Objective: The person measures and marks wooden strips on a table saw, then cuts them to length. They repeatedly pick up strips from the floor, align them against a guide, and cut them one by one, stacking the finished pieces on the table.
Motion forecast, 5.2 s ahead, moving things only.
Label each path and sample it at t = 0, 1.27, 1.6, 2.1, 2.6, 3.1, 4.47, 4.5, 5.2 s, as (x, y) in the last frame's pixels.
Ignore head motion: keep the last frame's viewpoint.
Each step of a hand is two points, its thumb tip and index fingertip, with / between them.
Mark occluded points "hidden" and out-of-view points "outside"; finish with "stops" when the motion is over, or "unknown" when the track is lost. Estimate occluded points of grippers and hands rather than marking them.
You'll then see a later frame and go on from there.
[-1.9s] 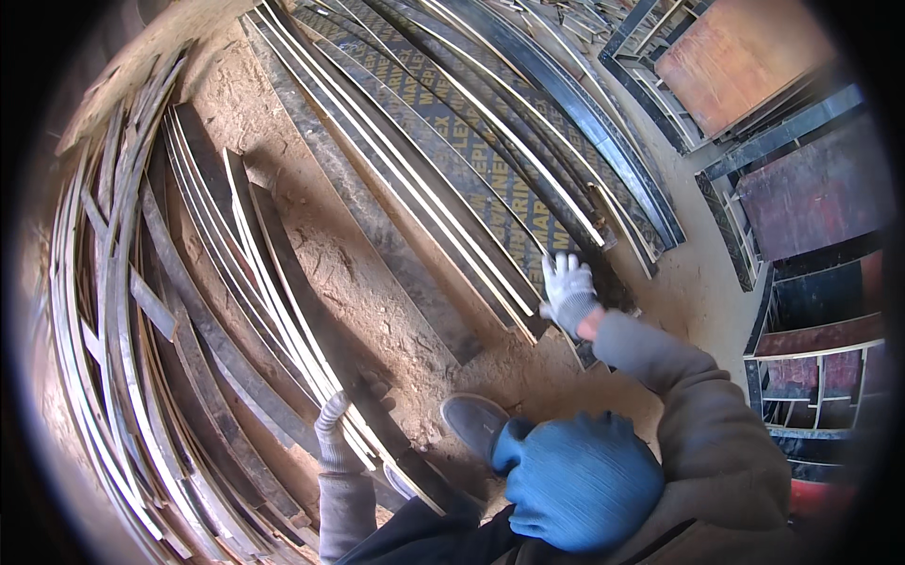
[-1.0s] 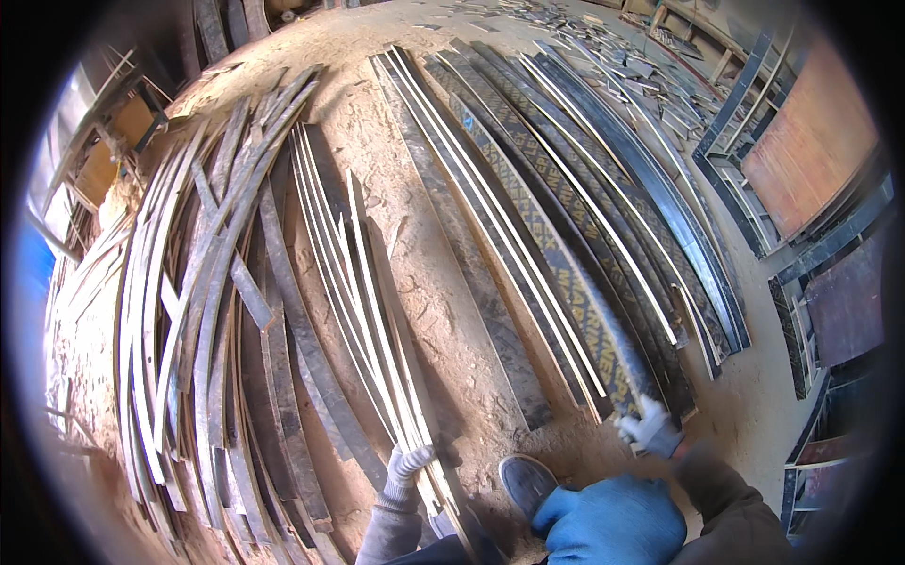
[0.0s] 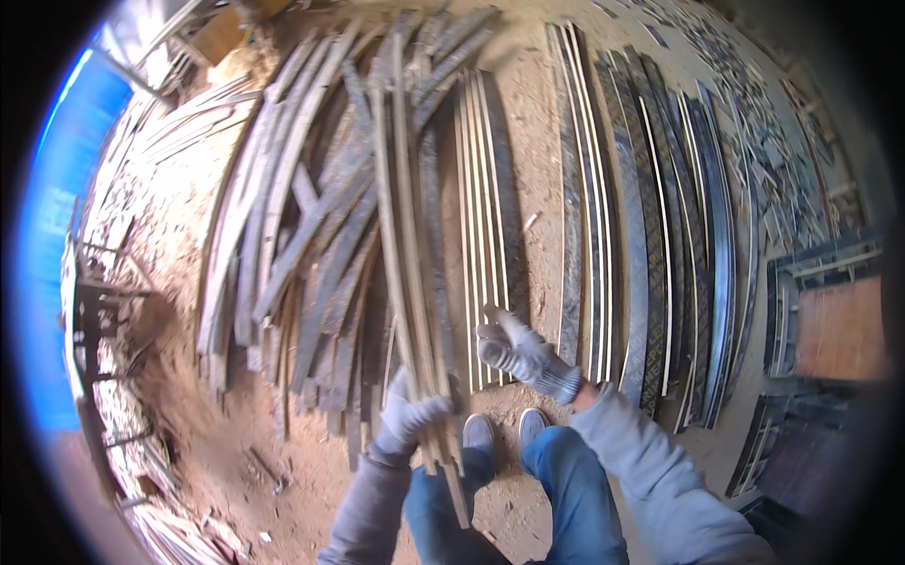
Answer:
bundle of plywood strips: (413, 304) hidden hidden (77, 463) (98, 424) (93, 428) stops

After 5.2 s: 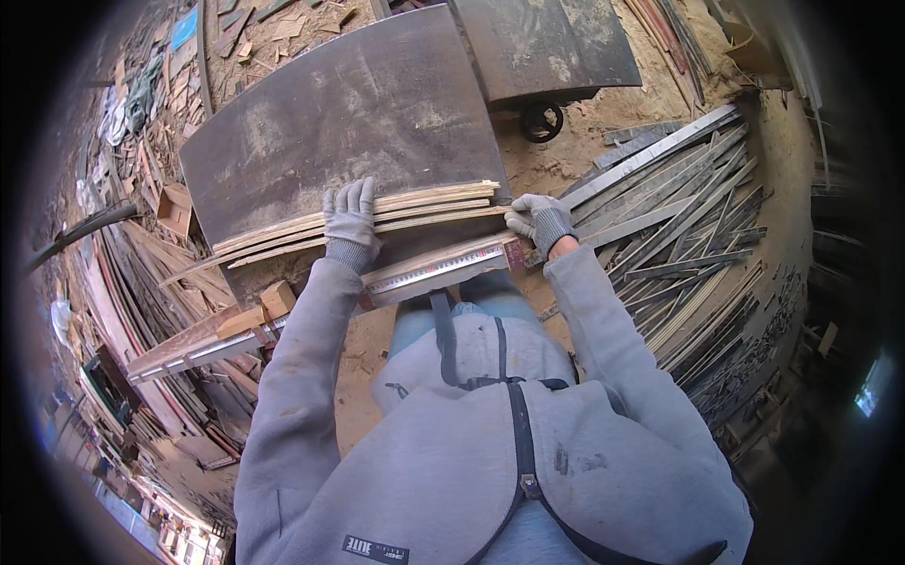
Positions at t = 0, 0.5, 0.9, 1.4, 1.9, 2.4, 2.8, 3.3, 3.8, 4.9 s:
bundle of plywood strips: (358, 220) (358, 218) (355, 215) (358, 215) (357, 216) (357, 218) (355, 214) (357, 213) (384, 213) (401, 200)
sliding metal saw table with ruler fence: (346, 148) (346, 148) (346, 148) (346, 148) (346, 148) (346, 148) (346, 148) (346, 148) (346, 148) (351, 122)
left hand: (379, 233)/(368, 178) (368, 223)/(371, 193) (376, 207)/(373, 173) (366, 217)/(363, 172) (363, 213)/(362, 169) (364, 218)/(364, 170) (366, 213)/(364, 170) (369, 221)/(374, 188) (420, 213)/(419, 188) (397, 210)/(403, 170)
right hand: (519, 202)/(517, 201) (529, 192)/(530, 190) (509, 178)/(506, 175) (492, 184)/(490, 182) (487, 180)/(488, 182) (490, 185)/(494, 182) (487, 174)/(486, 176) (501, 183)/(504, 173) (474, 200)/(458, 177) (453, 185)/(447, 166)

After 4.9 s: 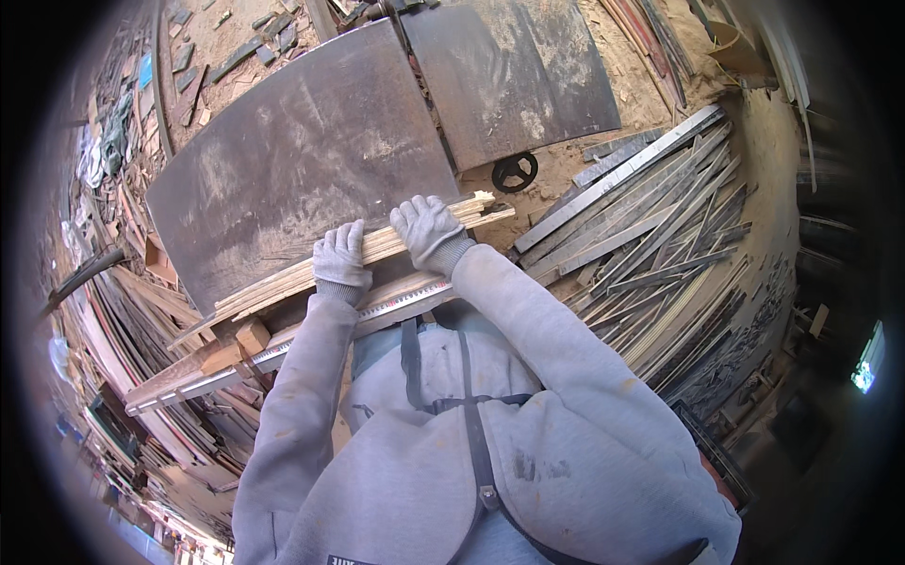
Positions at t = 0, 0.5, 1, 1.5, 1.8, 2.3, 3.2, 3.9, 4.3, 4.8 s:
bundle of plywood strips: (361, 253) (359, 243) (357, 240) (354, 236) (354, 235) (354, 234) (341, 226) (374, 302) (385, 356) (468, 381)
sliding metal saw table with ruler fence: (311, 172) (304, 160) (297, 154) (296, 146) (295, 143) (295, 141) (291, 135) (323, 227) (369, 305) (369, 305)
left hand: (359, 261)/(360, 223) (363, 256)/(358, 222) (368, 247)/(354, 218) (366, 245)/(352, 216) (362, 245)/(349, 214) (357, 244)/(348, 212) (358, 232)/(342, 200) (446, 309)/(387, 287) (414, 368)/(425, 344) (477, 401)/(443, 369)
right hand: (408, 234)/(401, 215) (413, 229)/(406, 212) (413, 224)/(403, 205) (412, 220)/(405, 204) (413, 221)/(406, 205) (411, 221)/(405, 202) (409, 214)/(399, 193) (461, 280)/(456, 259) (496, 386)/(502, 353) (624, 343)/(605, 302)

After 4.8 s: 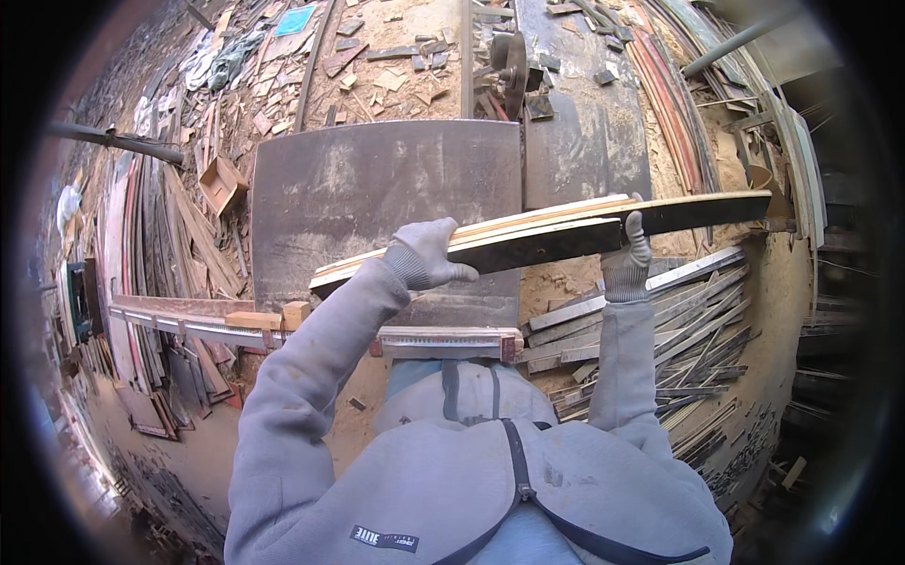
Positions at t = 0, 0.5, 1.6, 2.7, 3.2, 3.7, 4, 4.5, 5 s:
bundle of plywood strips: (474, 247) (444, 315) (430, 331) (456, 288) (456, 276) (451, 271) (450, 257) (463, 285) (474, 322)
sliding metal saw table with ruler fence: (389, 212) (389, 212) (389, 212) (416, 180) (415, 167) (416, 165) (419, 160) (425, 170) (446, 199)
short black plywood offcut: hidden hidden hidden hidden hidden hidden (627, 296) (629, 214) (634, 225)
left hand: (476, 280)/(450, 240) (454, 325)/(449, 288) (428, 338)/(427, 305) (449, 283)/(443, 272) (446, 268)/(441, 261) (442, 261)/(436, 255) (438, 249)/(431, 244) (456, 273)/(454, 265) (474, 319)/(469, 307)
right hand: (644, 218)/(623, 195) (569, 293)/(567, 293) (543, 334)/(536, 341) (491, 305)/(477, 335) (491, 296)/(482, 328) (491, 291)/(480, 321) (498, 312)/(492, 333) (648, 250)/(660, 226) (668, 237)/(671, 231)

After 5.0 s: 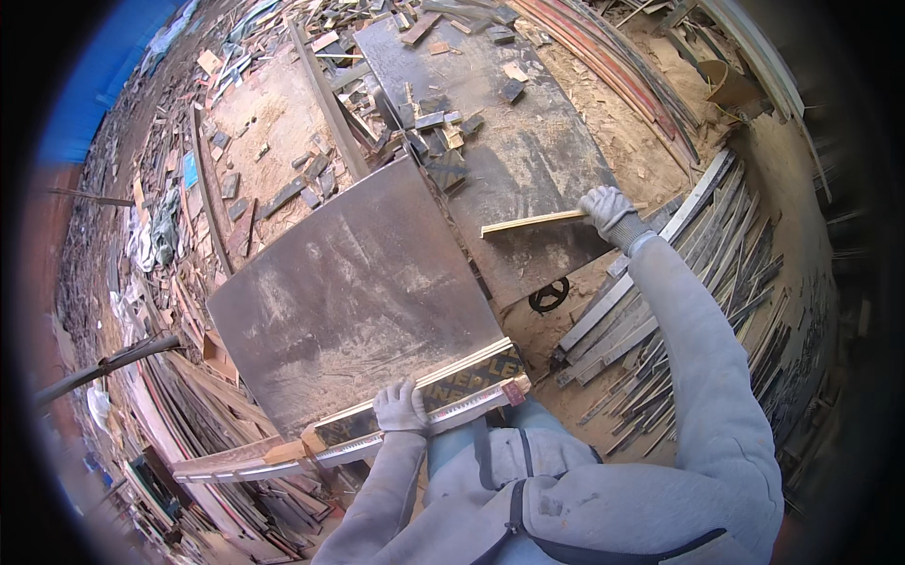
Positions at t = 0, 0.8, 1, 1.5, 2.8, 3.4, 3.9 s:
short black plywood offcut: (537, 230) (440, 12) (529, 52) (457, 4) (550, 178) stops
left hand: (419, 394)/(413, 384) (428, 401)/(419, 384) (432, 403)/(424, 387) (435, 403)/(424, 389) (409, 417)/(424, 411) (426, 393)/(413, 368) (434, 409)/(405, 364)
right hand: (588, 217)/(587, 209) (461, 30)/(470, 21) (537, 59)/(554, 60) (461, 7)/(471, 9) (534, 368)/(530, 345) (521, 345)/(517, 321) (502, 349)/(513, 326)

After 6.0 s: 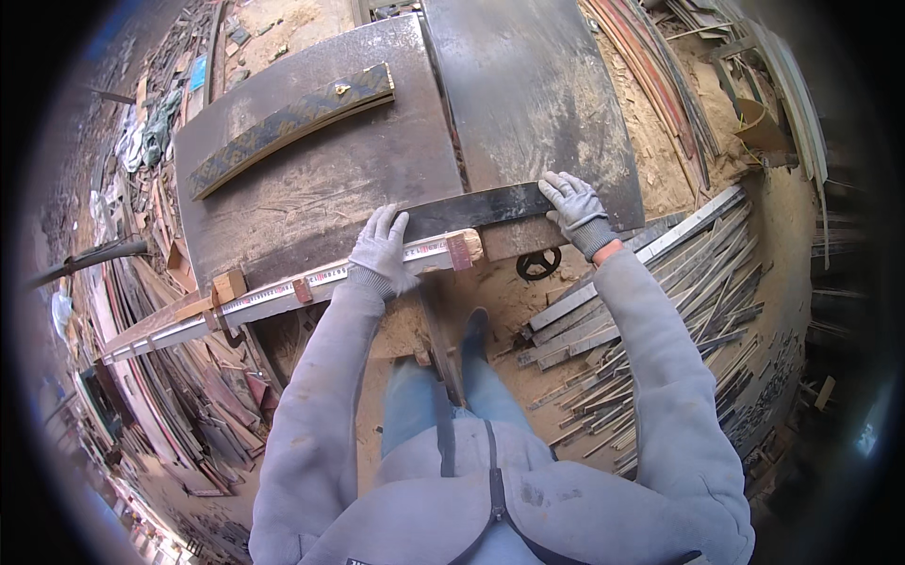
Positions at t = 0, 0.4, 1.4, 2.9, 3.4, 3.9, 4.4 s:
short black plywood offcut: (481, 208) (478, 194) (604, 311) hidden hidden hidden hidden
left hand: (418, 264)/(401, 213) (422, 250)/(403, 199) (486, 250)/(484, 252) (395, 464)/(390, 453) (522, 458)/(519, 453) (555, 484)/(556, 477) (604, 520)/(606, 515)
right hand: (552, 218)/(542, 181) (553, 195)/(539, 163) (577, 348)/(571, 330) (517, 527)/(510, 527) (494, 555)/(490, 552) outside/(528, 563) (588, 560)/(582, 559)

